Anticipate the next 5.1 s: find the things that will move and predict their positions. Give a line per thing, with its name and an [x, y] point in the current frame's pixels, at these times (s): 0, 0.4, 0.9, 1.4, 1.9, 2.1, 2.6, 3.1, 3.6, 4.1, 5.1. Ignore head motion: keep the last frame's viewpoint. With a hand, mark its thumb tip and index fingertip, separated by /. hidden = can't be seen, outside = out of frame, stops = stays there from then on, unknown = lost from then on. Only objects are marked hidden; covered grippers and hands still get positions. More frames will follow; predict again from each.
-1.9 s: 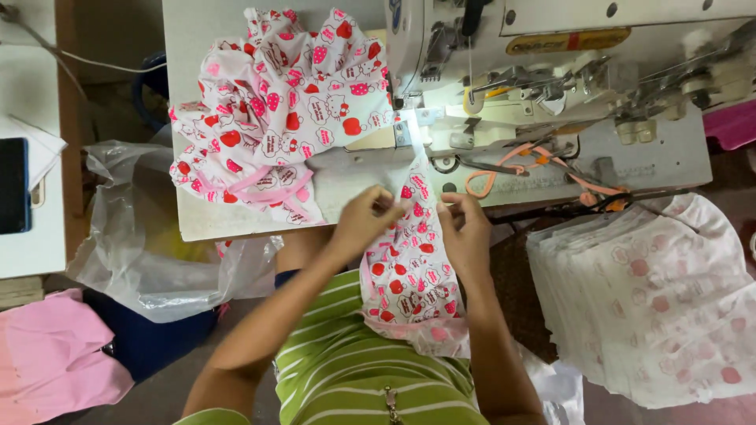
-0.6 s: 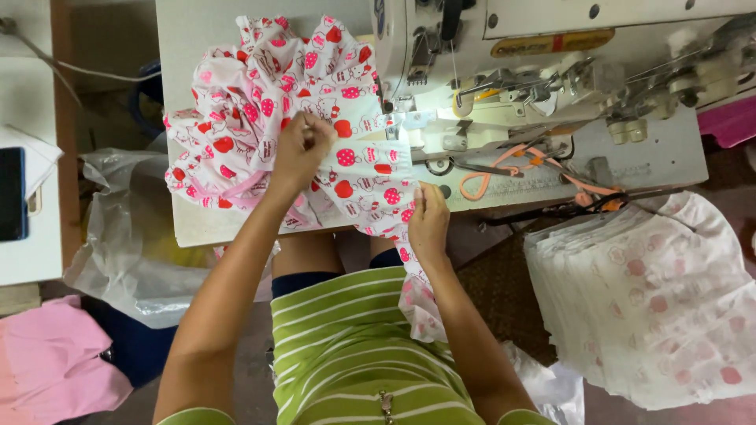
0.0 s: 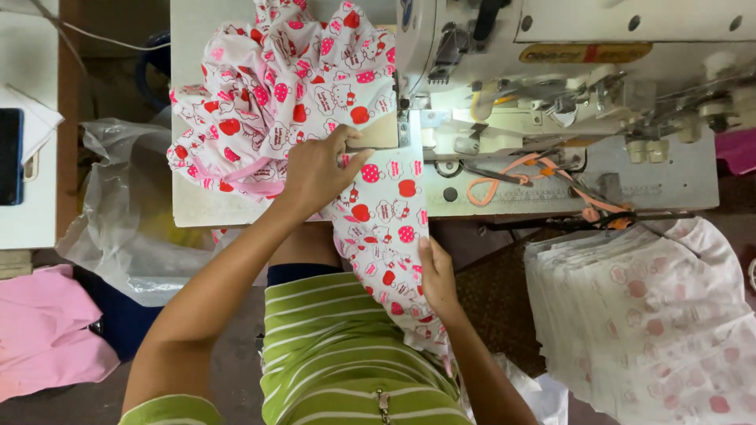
pink and white printed fabric piece: [384, 224] [377, 197] [368, 152] [355, 141] [355, 162] [356, 149] [359, 120] [362, 132] [360, 128] [356, 91] [336, 88]
white elastic strip: [417, 136] hidden hidden hidden hidden hidden hidden hidden [421, 244] [418, 197] [422, 146]
left hand: [363, 156]/[355, 142] [358, 117]/[348, 115] [352, 39]/[340, 50] unknown
right hand: [419, 240]/[402, 252] [424, 213]/[415, 232] [413, 195]/[411, 217] [408, 186]/[404, 208] [415, 177]/[405, 194] [418, 208]/[406, 220] [416, 189]/[408, 209] [415, 174]/[405, 193] [416, 269]/[412, 277] [419, 215]/[408, 239] [490, 235]/[480, 246]

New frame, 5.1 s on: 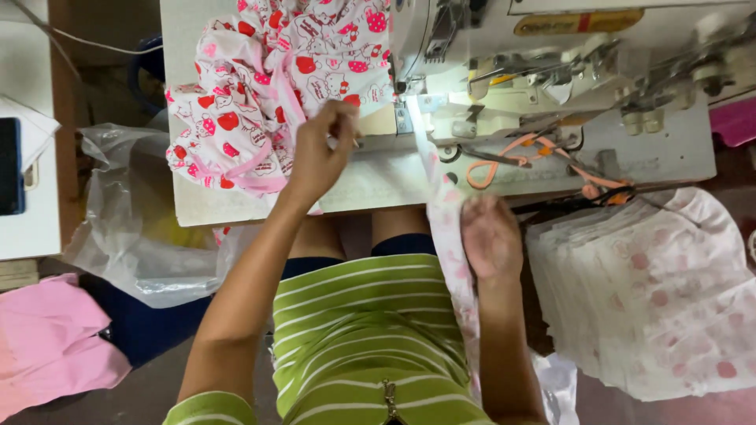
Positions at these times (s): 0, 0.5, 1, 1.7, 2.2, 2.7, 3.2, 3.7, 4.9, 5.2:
pink and white printed fabric piece: [455, 254] [451, 234] [376, 223] [370, 209] [381, 218] [378, 194] [363, 166] [349, 143] [354, 121] [356, 120]
white elastic strip: [419, 130] [419, 130] [419, 130] [416, 120] [414, 115] hidden hidden hidden hidden hidden
left hand: [352, 120]/[357, 114] [315, 172]/[323, 179] [308, 123]/[333, 134] [332, 111]/[333, 117] [347, 141]/[337, 134] [336, 96]/[328, 94] [322, 29]/[316, 35] outside [307, 98]/[293, 96] [349, 192]/[332, 183]
right hand: [490, 207]/[481, 219] [461, 257]/[450, 269] [358, 364]/[328, 327] [429, 170]/[421, 173] [428, 222]/[413, 230] [420, 182]/[417, 205] [413, 167]/[413, 190] [408, 179]/[399, 199] [412, 161]/[400, 177] [413, 145]/[401, 157]

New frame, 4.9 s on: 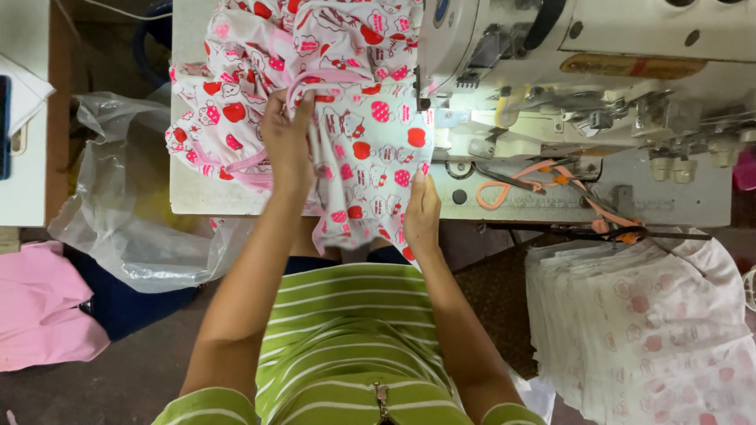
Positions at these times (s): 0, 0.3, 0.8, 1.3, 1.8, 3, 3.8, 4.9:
bunched pile of pink printed garments: [219, 112] [219, 112] [219, 112] [219, 112] [219, 112] [193, 119] hidden [200, 216]
pink and white printed fabric piece: [366, 130] [369, 128] [361, 123] [363, 94] [346, 64] [355, 74] [303, 133] [239, 116]
pink and white printed fabric piece: hidden hidden hidden hidden [423, 266] [419, 266] [452, 247] [434, 234]
white elastic strip: hidden hidden [422, 246] [427, 207] [432, 140] [438, 137] [437, 124] [437, 124]
left hand: [319, 101]/[304, 97] [352, 202]/[336, 191] [313, 152]/[307, 162] [315, 82]/[307, 94] [290, 19]/[278, 36] [211, 93]/[160, 53] [148, 166]/[133, 168] [346, 130]/[363, 148]
right hand: [422, 177]/[408, 191] [425, 162]/[411, 171] [412, 273]/[415, 270] [420, 234]/[410, 255] [421, 161]/[415, 186] [446, 197]/[417, 200] [463, 270]/[459, 266] [406, 357]/[391, 321]

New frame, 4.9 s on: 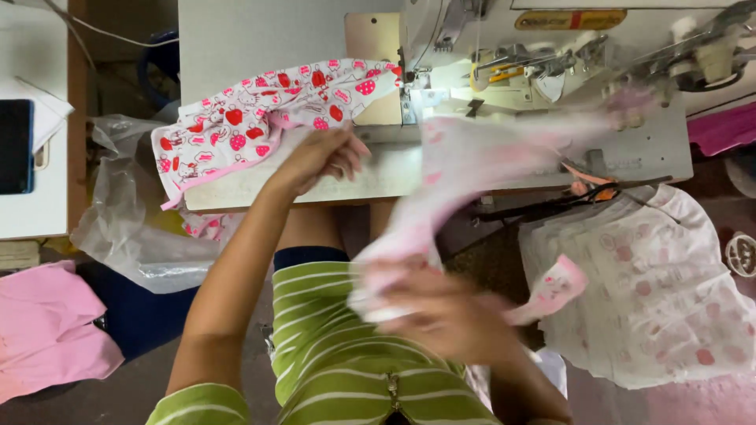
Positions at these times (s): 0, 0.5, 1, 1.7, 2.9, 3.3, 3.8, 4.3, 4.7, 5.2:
pink and white printed fabric piece: [431, 218] [384, 213] [395, 197] [384, 209] [382, 184] [368, 154] [371, 152] [366, 144] [365, 120] [362, 113]
left hand: [344, 129]/[360, 145] [361, 140]/[357, 151] [366, 114]/[369, 112] [352, 113]/[357, 106] [358, 67]/[346, 73] [352, 6]/[337, 9] [342, 185]/[330, 180] [307, 128]/[305, 135] [298, 85]/[297, 93] [323, 192]/[318, 190]
right hand: [419, 330]/[401, 299] outside unknown

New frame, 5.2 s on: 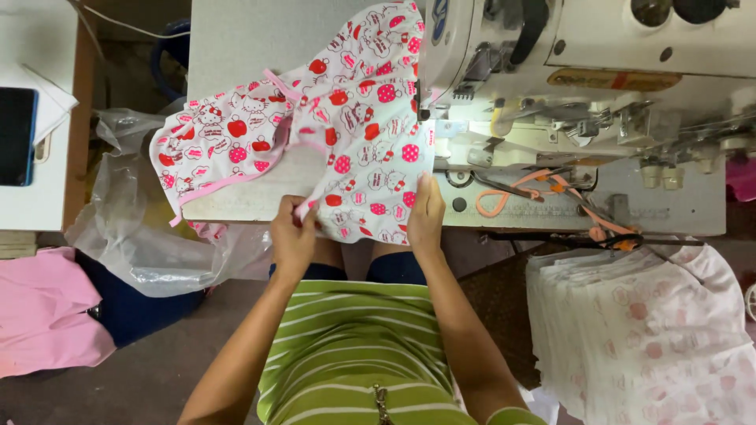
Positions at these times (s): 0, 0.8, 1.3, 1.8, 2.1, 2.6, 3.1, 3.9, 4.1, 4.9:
pink and white printed fabric piece: [364, 130] [363, 112] [376, 84] [348, 92] [351, 74] stops
pink and white printed fabric piece: hidden [468, 310] [468, 310] [460, 277] [388, 277] [382, 234] [384, 239] [384, 235] [381, 221] [374, 187]
white elastic strip: hidden [425, 196] [436, 161] [436, 161] [436, 161] hidden hidden hidden hidden hidden
left hand: [315, 208]/[310, 206] [301, 120]/[296, 121] [345, 71]/[321, 62] [304, 109]/[298, 97] [355, 134]/[381, 176] [360, 135]/[356, 130] [364, 130]/[356, 122] [373, 133]/[366, 119] [376, 112]/[367, 102] [355, 71]/[326, 39]
right hand: [427, 181]/[415, 195] [426, 211]/[412, 233] [466, 208]/[454, 199] [496, 277]/[505, 273] [325, 373]/[315, 356] [434, 211]/[442, 201] [441, 201]/[435, 198] [429, 227]/[419, 244] [426, 218]/[418, 236] [422, 172]/[415, 193]

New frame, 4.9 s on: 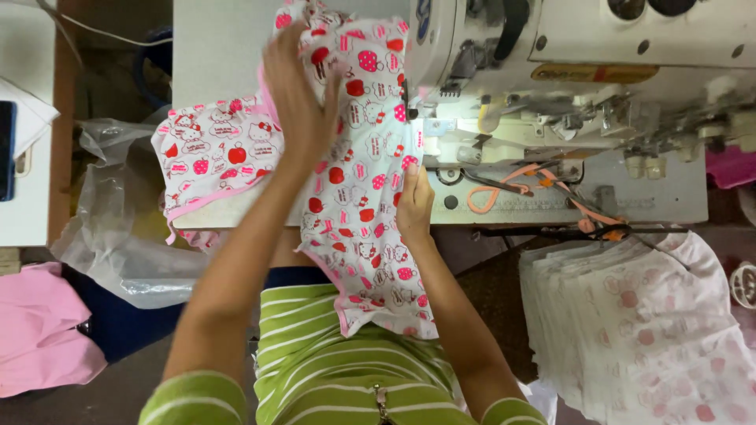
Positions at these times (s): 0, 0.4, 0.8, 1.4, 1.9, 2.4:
pink and white printed fabric piece: [366, 183] [365, 178] [362, 159] [362, 146] [363, 149] [352, 122]
white elastic strip: hidden hidden hidden hidden [417, 231] [418, 204]
left hand: [342, 67]/[312, 36] [315, 168]/[312, 172] [306, 116]/[305, 133] [315, 117]/[293, 86] [298, 187]/[296, 192] [288, 128]/[285, 139]
right hand: [413, 167]/[408, 188] [418, 194]/[403, 209] [413, 225]/[402, 245] [415, 169]/[407, 189] [417, 239]/[402, 243] [417, 227]/[407, 250]

